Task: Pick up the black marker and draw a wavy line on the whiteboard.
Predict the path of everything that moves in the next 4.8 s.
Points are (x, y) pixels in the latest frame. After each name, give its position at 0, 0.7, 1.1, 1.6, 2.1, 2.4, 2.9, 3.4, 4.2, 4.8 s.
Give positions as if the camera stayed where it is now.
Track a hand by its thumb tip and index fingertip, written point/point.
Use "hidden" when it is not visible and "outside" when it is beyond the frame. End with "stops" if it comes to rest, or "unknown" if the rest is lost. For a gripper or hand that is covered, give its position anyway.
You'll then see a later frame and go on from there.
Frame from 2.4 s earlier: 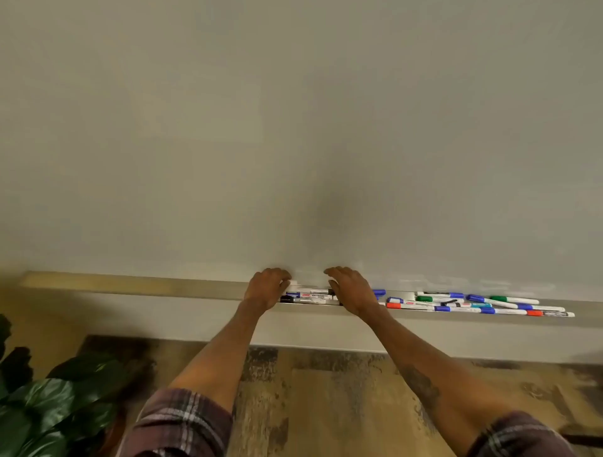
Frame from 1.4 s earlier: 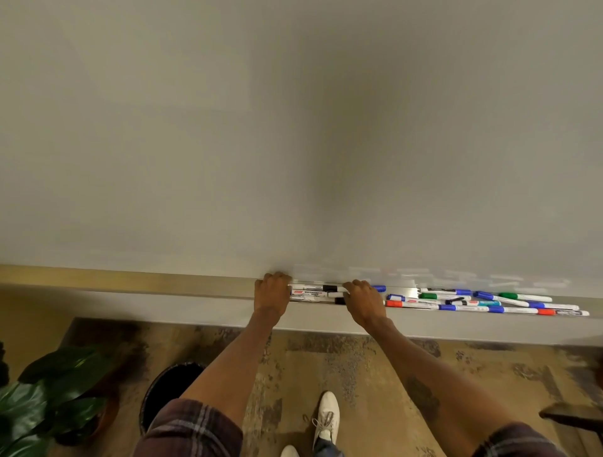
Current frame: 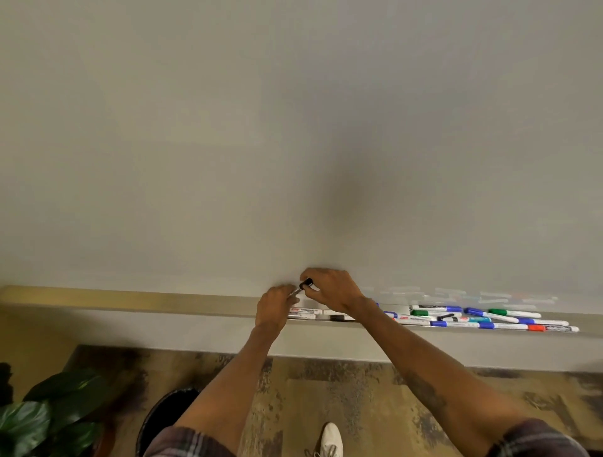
black-capped white marker: (300, 288) (345, 257) (387, 198) (494, 50) outside outside outside outside outside outside
left hand: (294, 296)/(294, 290) (342, 275)/(340, 256) (387, 178)/(393, 171) (493, 10)/(514, 13) outside outside outside outside outside outside
right hand: (305, 284)/(303, 277) (352, 251)/(355, 241) (386, 194)/(384, 177) (485, 48)/(464, 57) outside outside outside outside outside outside

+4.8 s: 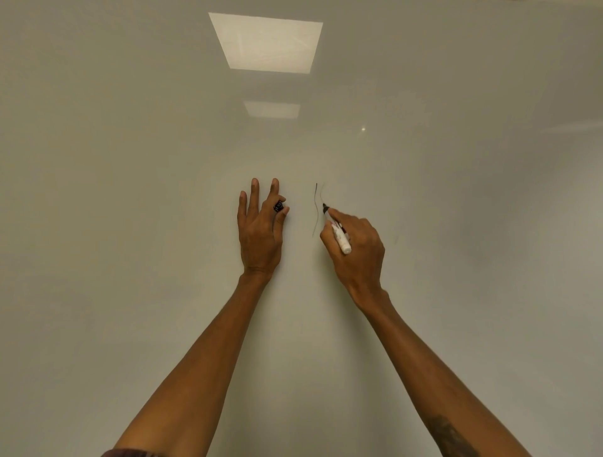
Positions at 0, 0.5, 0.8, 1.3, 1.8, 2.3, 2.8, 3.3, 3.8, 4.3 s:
black-capped white marker: (337, 230) (345, 241) (349, 215) (343, 222) (335, 273) (349, 215) (345, 281) (364, 237) (373, 213) (366, 253)
left hand: (281, 206)/(271, 183) (280, 206)/(271, 183) (280, 208)/(271, 184) (281, 208)/(273, 184) (282, 209)/(274, 185) (283, 211)/(275, 186) (283, 211)/(277, 187) (282, 212)/(277, 189) (282, 212)/(278, 192) (282, 213)/(279, 194)
right hand: (332, 225)/(331, 214) (338, 233)/(338, 222) (342, 209)/(344, 198) (339, 219)/(339, 212) (329, 266)/(329, 263) (344, 215)/(345, 205) (340, 275)/(341, 269) (358, 237)/(358, 230) (366, 208)/(368, 198) (360, 251)/(361, 245)

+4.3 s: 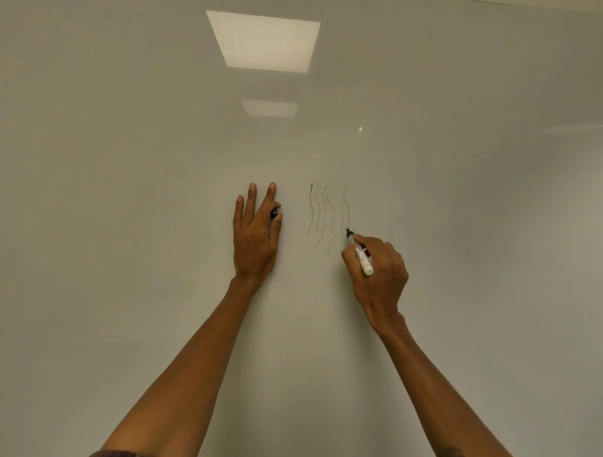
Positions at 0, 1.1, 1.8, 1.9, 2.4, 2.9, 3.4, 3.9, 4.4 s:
black-capped white marker: (360, 253) (331, 217) (307, 272) (309, 254) (307, 255) (324, 260) (311, 267) (290, 281) (245, 314)
left hand: (277, 212)/(275, 194) (276, 214)/(276, 199) (271, 213)/(272, 194) (269, 214)/(268, 191) (267, 214)/(262, 189) (265, 222)/(262, 211) (264, 247)/(262, 238) (253, 268)/(255, 258) (203, 304)/(208, 295)
right hand: (354, 251)/(355, 245) (324, 215)/(326, 203) (304, 262)/(306, 264) (303, 251)/(305, 249) (302, 255)/(302, 253) (320, 257)/(315, 252) (315, 265)/(303, 258) (294, 280)/(286, 276) (247, 317)/(238, 313)

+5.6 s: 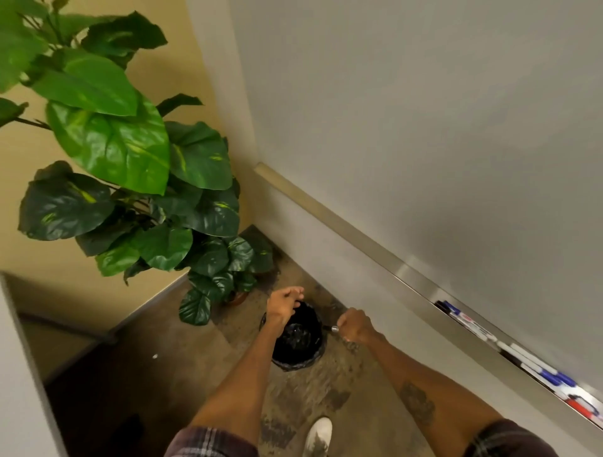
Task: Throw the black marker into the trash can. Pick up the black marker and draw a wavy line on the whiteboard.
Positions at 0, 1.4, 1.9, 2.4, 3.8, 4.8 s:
black-capped white marker: (459, 319) (459, 319) (459, 320) (467, 312) outside hidden
left hand: (294, 292)/(301, 293) (438, 308)/(438, 300) (445, 314)/(438, 298) (456, 293)/(455, 289) outside unknown
right hand: (340, 329)/(339, 328) (498, 342)/(499, 333) (483, 350)/(490, 336) (496, 333)/(493, 330) outside unknown

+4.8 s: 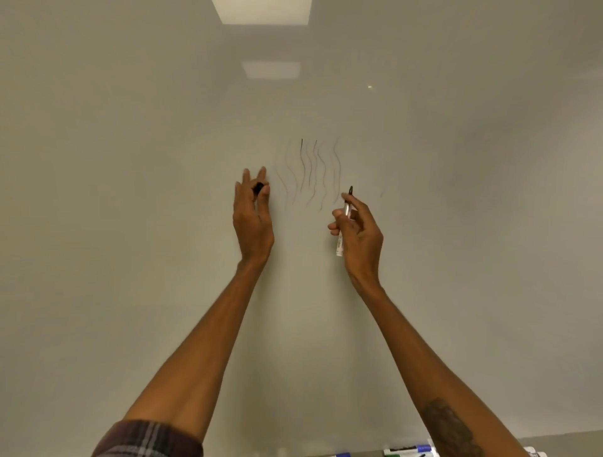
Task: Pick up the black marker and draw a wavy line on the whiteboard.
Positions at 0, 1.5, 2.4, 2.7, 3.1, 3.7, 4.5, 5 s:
black-capped white marker: (345, 221) (360, 162) (369, 175) (367, 166) (369, 225) (303, 263) (266, 286) (237, 302)
left hand: (264, 187)/(260, 173) (264, 185)/(267, 180) (264, 185)/(268, 184) (264, 187)/(268, 183) (265, 188)/(270, 183) (251, 236)/(250, 231) (233, 275)/(235, 271) (201, 296)/(205, 291)
right hand: (342, 211)/(344, 197) (354, 155)/(354, 149) (362, 170)/(365, 158) (364, 164)/(363, 152) (364, 223)/(361, 214) (304, 263)/(297, 257) (265, 286)/(262, 281) (231, 302)/(227, 299)

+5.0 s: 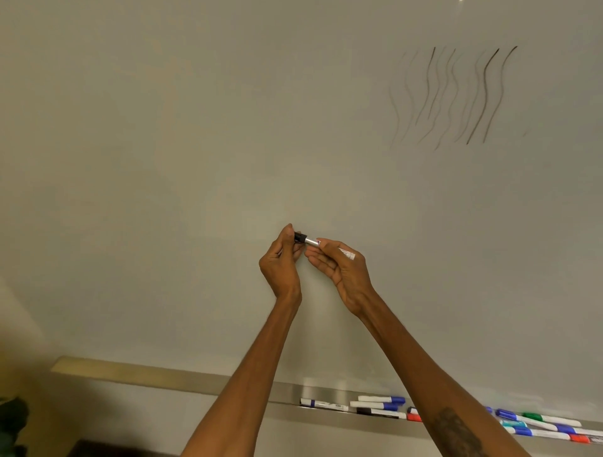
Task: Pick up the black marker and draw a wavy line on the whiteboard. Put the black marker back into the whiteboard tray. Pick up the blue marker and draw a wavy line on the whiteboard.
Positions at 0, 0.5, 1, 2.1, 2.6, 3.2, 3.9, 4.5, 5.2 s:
black-capped white marker: (324, 246) (249, 313) (227, 365) (211, 393) stops
blue and white marker: (324, 405) (324, 405) (324, 405) (324, 405) (324, 405) (324, 405) (320, 404) (354, 368) (435, 274)
left hand: (287, 236)/(288, 231) (220, 301)/(222, 300) (196, 366)/(201, 359) (188, 399)/(184, 384) (217, 381)/(218, 372) (294, 397)/(299, 390) (306, 404)/(308, 395) (340, 352)/(339, 348) (435, 259)/(442, 254)
right hand: (320, 245)/(313, 242) (258, 324)/(258, 318) (242, 374)/(239, 367) (227, 391)/(225, 391) (253, 386)/(251, 381) (331, 400)/(329, 394) (339, 403)/(331, 395) (359, 378)/(358, 372) (432, 272)/(423, 268)

